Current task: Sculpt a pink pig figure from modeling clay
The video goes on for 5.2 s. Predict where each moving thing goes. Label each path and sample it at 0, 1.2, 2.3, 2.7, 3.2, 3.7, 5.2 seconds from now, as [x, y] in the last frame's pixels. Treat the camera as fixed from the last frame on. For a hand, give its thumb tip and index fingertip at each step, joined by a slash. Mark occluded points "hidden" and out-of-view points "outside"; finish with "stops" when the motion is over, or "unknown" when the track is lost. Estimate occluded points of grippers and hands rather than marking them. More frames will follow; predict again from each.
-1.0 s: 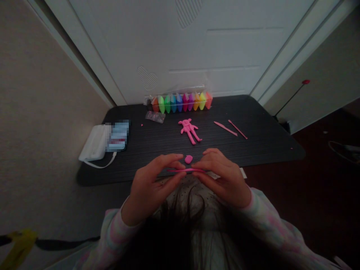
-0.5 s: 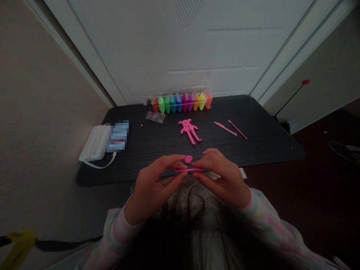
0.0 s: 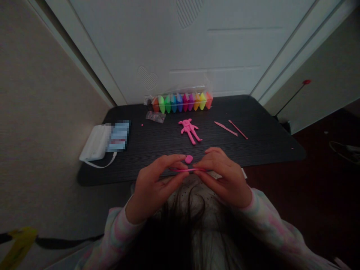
thin pink clay strip: [188, 170] [193, 170] [193, 170] [191, 168] [180, 161] [177, 159] [184, 155]
small flat pink clay piece: [189, 159] [189, 159] [189, 159] [189, 159] [189, 159] [189, 159] [198, 157]
left hand: [184, 176]/[185, 159] [189, 176]/[189, 157] [189, 175]/[188, 156] [188, 173]/[187, 155] [183, 160]/[178, 148] [179, 154]/[174, 146] [184, 156]/[187, 152]
right hand: [196, 174]/[194, 171] [199, 174]/[195, 171] [198, 174]/[193, 172] [199, 171]/[196, 168] [193, 176]/[192, 158] [183, 175]/[181, 172] [198, 166]/[196, 151]

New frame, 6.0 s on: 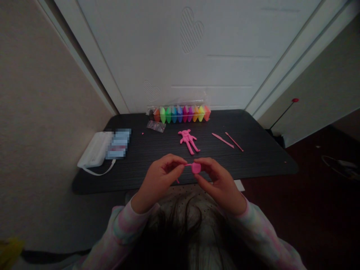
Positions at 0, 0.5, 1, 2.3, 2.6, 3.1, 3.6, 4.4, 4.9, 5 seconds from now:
thin pink clay strip: [185, 165] [187, 165] hidden hidden hidden [189, 165] [184, 161] [183, 156] stops
left hand: [186, 168]/[188, 166] [189, 168]/[193, 168] [189, 169]/[192, 171] [190, 169]/[190, 172] [189, 166]/[190, 170] [189, 179]/[190, 174] [188, 178]/[187, 176] [188, 175]/[185, 171] stops
right hand: [198, 177]/[193, 163] [197, 177]/[192, 164] [196, 174]/[192, 166] [195, 173]/[191, 169] [196, 172]/[193, 167] [202, 165]/[203, 159] [202, 166]/[204, 160] [193, 179]/[195, 171] stops

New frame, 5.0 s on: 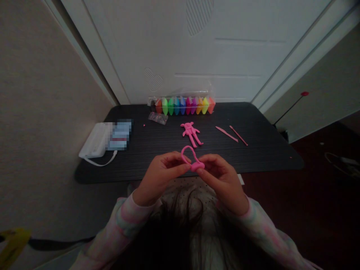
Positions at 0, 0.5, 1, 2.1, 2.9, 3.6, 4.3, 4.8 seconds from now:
thin pink clay strip: [186, 147] [186, 146] [183, 149] [184, 148] [193, 152] [194, 153] [195, 156] [201, 158]
small flat pink clay piece: [197, 166] [197, 165] [197, 169] [196, 164] [191, 168] [191, 170] [190, 174] [188, 172]
left hand: [191, 167]/[190, 164] [191, 167]/[191, 160] [192, 171]/[193, 170] [193, 168]/[190, 165] [191, 171]/[193, 168] [192, 172]/[191, 168] [190, 175]/[190, 170] [190, 176]/[192, 173]
right hand: [196, 172]/[197, 164] [196, 171]/[199, 162] [197, 173]/[198, 164] [195, 170]/[197, 162] [196, 166]/[193, 163] [198, 165]/[197, 161] [195, 178]/[195, 172] [195, 178]/[196, 172]

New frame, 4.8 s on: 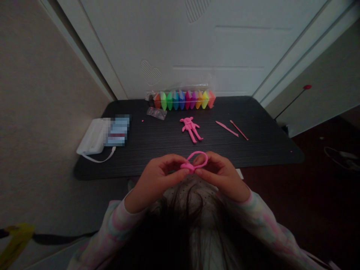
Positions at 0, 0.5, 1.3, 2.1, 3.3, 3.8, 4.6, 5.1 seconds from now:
pink clay pig figure: [190, 127] [190, 127] [190, 127] [189, 126] [177, 122] stops
thin pink clay strip: [201, 153] [201, 154] [185, 141] [174, 127] [168, 125] stops
small flat pink clay piece: [187, 167] [186, 168] [185, 150] [176, 136] [169, 133] [170, 133] [169, 132] [169, 128]
left hand: [190, 171]/[191, 168] [191, 172]/[191, 170] [183, 147]/[186, 141] [175, 126]/[175, 124] [168, 123]/[168, 120] [169, 124]/[169, 121] [169, 123]/[168, 122] [166, 121]/[166, 120]
right hand: [195, 173]/[196, 167] [194, 176]/[193, 172] [185, 144]/[185, 149] [187, 127]/[190, 124] [176, 127]/[181, 117] [175, 128]/[181, 119] [174, 127]/[180, 118] [171, 126]/[179, 118]

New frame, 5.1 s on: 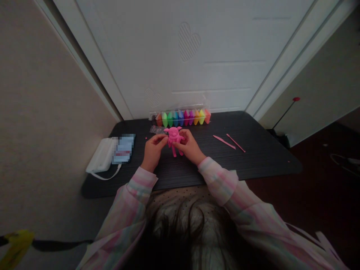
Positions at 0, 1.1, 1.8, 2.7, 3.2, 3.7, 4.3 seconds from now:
pink clay pig figure: [175, 140] [173, 139] [173, 139] [173, 140] [184, 139] [191, 142] [189, 153]
thin pink clay strip: [169, 140] [167, 140] [167, 141] [168, 142] [176, 142] [181, 148] [182, 159]
small flat pink clay piece: [170, 145] [166, 145] [167, 147] [169, 148] [177, 153] [179, 159] [177, 167]
left hand: [168, 139]/[167, 137] [165, 137]/[164, 137] [165, 139]/[165, 138] [167, 138]/[166, 137] [182, 161]/[176, 144] [187, 167]/[179, 153] [182, 168]/[184, 158]
right hand: [172, 144]/[179, 135] [170, 141]/[178, 135] [170, 142]/[177, 135] [170, 143]/[177, 135] [184, 146]/[190, 131] [188, 152]/[196, 137] [188, 165]/[195, 146]

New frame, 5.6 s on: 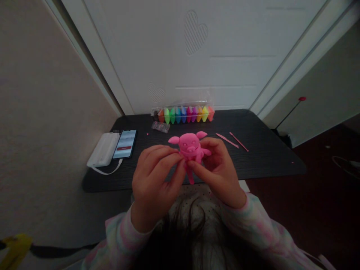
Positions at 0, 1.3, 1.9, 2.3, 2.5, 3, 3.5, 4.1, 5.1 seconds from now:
pink clay pig figure: [191, 153] [191, 153] [191, 153] [191, 154] [190, 154] [191, 155] [193, 153] [193, 152] [205, 150]
thin pink clay strip: [184, 158] hidden hidden [181, 159] [182, 159] [183, 161] [185, 160] [185, 159] [193, 157]
small flat pink clay piece: hidden hidden hidden [182, 167] [182, 168] [183, 173] [184, 172] [184, 170] [189, 176]
left hand: [182, 165]/[186, 159] [179, 159]/[179, 156] [180, 159]/[179, 150] [176, 157]/[178, 151] [180, 158]/[179, 152] [177, 158]/[180, 155] [179, 160]/[178, 155] [180, 159]/[179, 154] [191, 176]/[190, 165]
right hand: [190, 165]/[199, 146] [190, 163]/[200, 145] [189, 164]/[200, 147] [189, 164]/[200, 146] [189, 164]/[199, 146] [189, 165]/[199, 148] [191, 162]/[200, 145] [191, 161]/[200, 144] [202, 159]/[209, 141]

